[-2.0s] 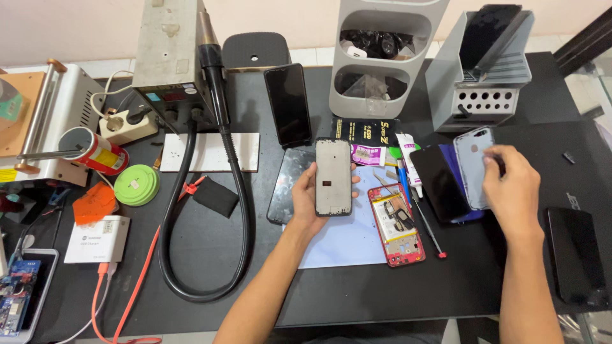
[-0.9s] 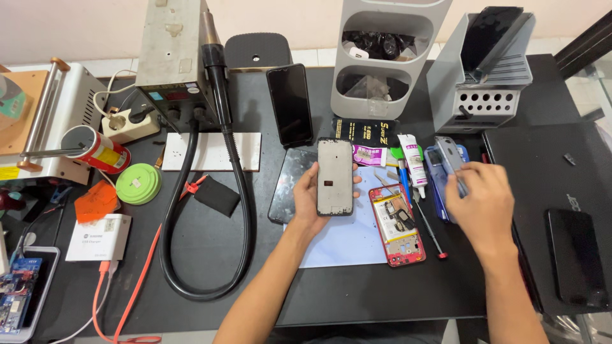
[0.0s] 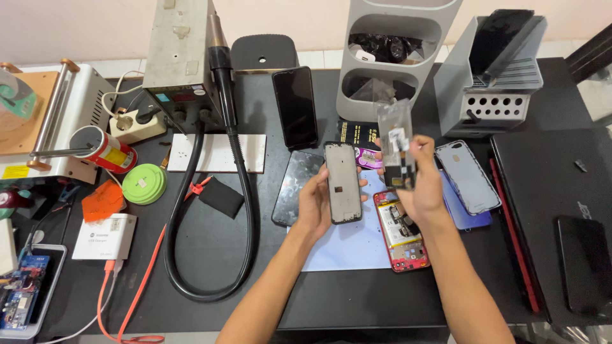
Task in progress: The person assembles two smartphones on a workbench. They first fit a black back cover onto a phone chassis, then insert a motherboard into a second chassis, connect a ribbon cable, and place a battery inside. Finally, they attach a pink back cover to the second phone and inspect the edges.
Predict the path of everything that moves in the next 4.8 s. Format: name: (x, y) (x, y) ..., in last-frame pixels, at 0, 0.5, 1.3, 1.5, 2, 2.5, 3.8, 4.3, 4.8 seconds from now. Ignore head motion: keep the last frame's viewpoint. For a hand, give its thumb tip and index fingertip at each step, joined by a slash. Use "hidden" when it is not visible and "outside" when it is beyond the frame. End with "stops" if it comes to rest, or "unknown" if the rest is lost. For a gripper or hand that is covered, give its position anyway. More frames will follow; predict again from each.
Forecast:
grey phone chassis frame: (342, 183) (338, 178) (331, 176) (332, 176) (342, 183) stops
black phone display panel: (396, 145) (374, 173) (360, 188) (362, 188) (359, 184) (357, 181) (355, 182) stops
left hand: (326, 170)/(346, 157) (328, 179)/(333, 152) (325, 178)/(334, 155) (325, 178)/(334, 153) (339, 184)/(344, 157) (339, 186)/(347, 160) (339, 190)/(350, 163) stops
right hand: (413, 144)/(404, 143) (373, 195)/(385, 162) (360, 211)/(364, 173) (363, 208)/(367, 172) (358, 203)/(366, 169) (356, 200)/(366, 167) (351, 204)/(362, 168) (349, 204)/(358, 170) (351, 206)/(355, 172)

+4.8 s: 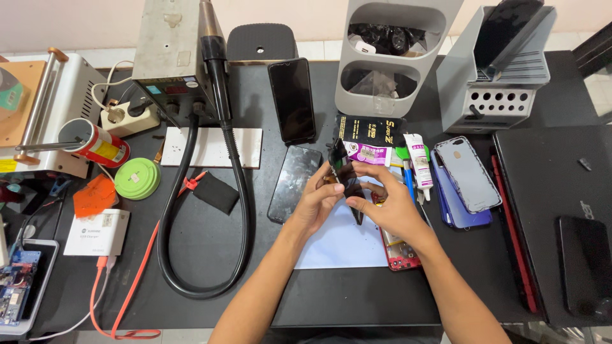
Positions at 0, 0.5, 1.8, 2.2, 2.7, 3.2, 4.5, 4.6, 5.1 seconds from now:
black phone display panel: (349, 179) (348, 180) (334, 174) (334, 175) (337, 173) (362, 192) (365, 193) (364, 191) (339, 172)
left hand: (340, 187)/(346, 158) (339, 189)/(348, 159) (307, 160)/(331, 155) (310, 164)/(328, 150) (312, 162)/(325, 138) (342, 176)/(369, 169) (362, 195)/(366, 177) (360, 193)/(363, 176) (331, 170)/(339, 161)
right hand: (349, 202)/(354, 168) (347, 203)/(353, 170) (349, 211)/(338, 180) (350, 211)/(339, 185) (332, 221)/(332, 201) (357, 193)/(393, 145) (383, 171)/(387, 159) (384, 171)/(388, 157) (353, 188)/(360, 176)

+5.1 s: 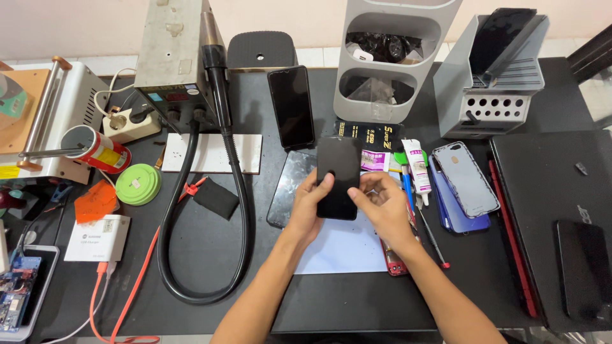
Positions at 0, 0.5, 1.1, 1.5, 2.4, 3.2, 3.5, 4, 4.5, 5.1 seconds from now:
grey phone chassis frame: hidden hidden (343, 174) (344, 179) hidden (348, 176) (331, 176) (324, 174) stops
black phone display panel: (338, 178) (328, 167) (344, 171) (345, 176) (363, 192) hidden hidden hidden hidden hidden
left hand: (330, 175)/(339, 166) (320, 170)/(323, 152) (340, 180)/(303, 145) (335, 183)/(330, 170) (349, 195)/(348, 187) (319, 170)/(346, 169) (304, 163)/(341, 158) (300, 163)/(334, 155) stops
right hand: (352, 193)/(360, 181) (348, 197)/(351, 191) (365, 190)/(369, 178) (361, 197)/(368, 180) (380, 187)/(383, 173) (368, 198)/(360, 190) (349, 215)/(339, 199) (335, 223)/(328, 211) (333, 220)/(323, 206) (334, 216)/(331, 205)

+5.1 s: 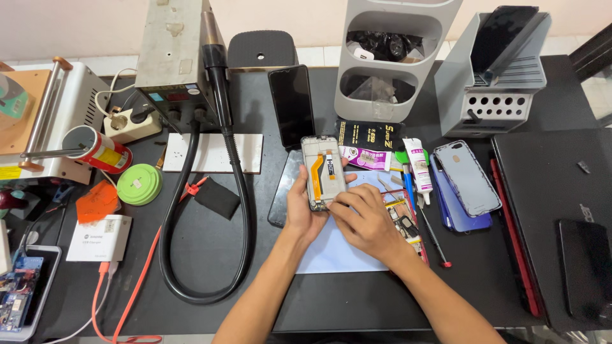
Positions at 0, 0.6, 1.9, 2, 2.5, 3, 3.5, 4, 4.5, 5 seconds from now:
grey phone chassis frame: (324, 173) (329, 172) (341, 161) (341, 161) (341, 161) (339, 162) (344, 167) (339, 164) (346, 168) (341, 165)
left hand: (300, 163)/(334, 153) (309, 163)/(330, 155) (346, 204)/(337, 155) (345, 204)/(335, 154) (340, 204)/(334, 154) (344, 198)/(333, 155) (347, 201)/(341, 159) (352, 205)/(334, 157) (355, 211)/(340, 162) (350, 206)/(335, 159)
right hand: (335, 215)/(332, 205) (339, 210)/(337, 203) (354, 199)/(363, 161) (355, 197)/(362, 159) (355, 200)/(362, 158) (354, 200)/(362, 161) (386, 173)/(387, 157) (408, 194)/(410, 189) (397, 229)/(404, 206) (399, 227)/(404, 206)

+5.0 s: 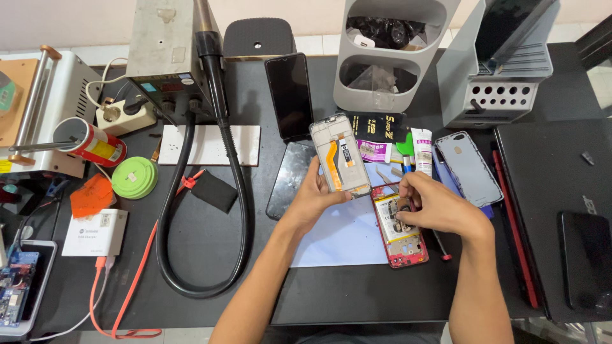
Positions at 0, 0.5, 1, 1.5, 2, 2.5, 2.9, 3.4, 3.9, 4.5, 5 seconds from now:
grey phone chassis frame: (340, 157) (341, 171) (354, 188) (356, 197) (351, 193) (348, 190) (347, 193) (346, 193) (349, 197) stops
small phone motherboard: (403, 212) (410, 197) (410, 162) (369, 165) (386, 158) (408, 161) (404, 164) (398, 169) (390, 167) (364, 170) (359, 171)
left hand: (349, 198)/(334, 151) (339, 171)/(340, 160) (353, 190)/(355, 175) (357, 195)/(360, 180) (349, 180)/(354, 173) (345, 177)/(352, 171) (343, 171)/(353, 173) (346, 175)/(354, 171) (351, 180)/(353, 172) (355, 182)/(358, 177) (355, 183)/(357, 177)
right hand: (398, 219)/(404, 198) (401, 204)/(401, 197) (423, 161)/(424, 153) (380, 172)/(386, 160) (400, 164)/(402, 152) (429, 146)/(415, 144) (428, 153)/(407, 148) (404, 164)/(406, 148) (397, 167)/(395, 156) (375, 174)/(376, 163) (368, 177)/(372, 165)

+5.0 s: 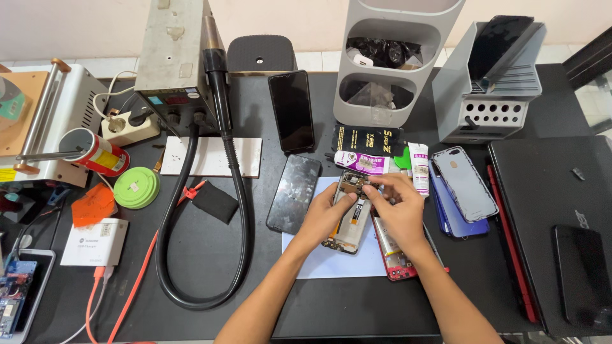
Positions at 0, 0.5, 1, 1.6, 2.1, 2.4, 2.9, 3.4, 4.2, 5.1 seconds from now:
left hand: (354, 195)/(355, 190) (343, 190)/(355, 190) (340, 186)/(353, 189) (335, 190)/(350, 190) (334, 187)/(350, 186) (333, 186)/(348, 185) (333, 185)/(348, 190) (339, 188)/(347, 199) (336, 185)/(349, 192) (336, 186)/(350, 191)
right hand: (366, 189)/(371, 178) (364, 190)/(369, 174) (366, 190)/(368, 178) (365, 199)/(367, 174) (366, 198)/(368, 179) (364, 197)/(363, 185) (361, 199)/(362, 186) (358, 203)/(358, 173) (362, 203)/(368, 174) (361, 200)/(369, 175)

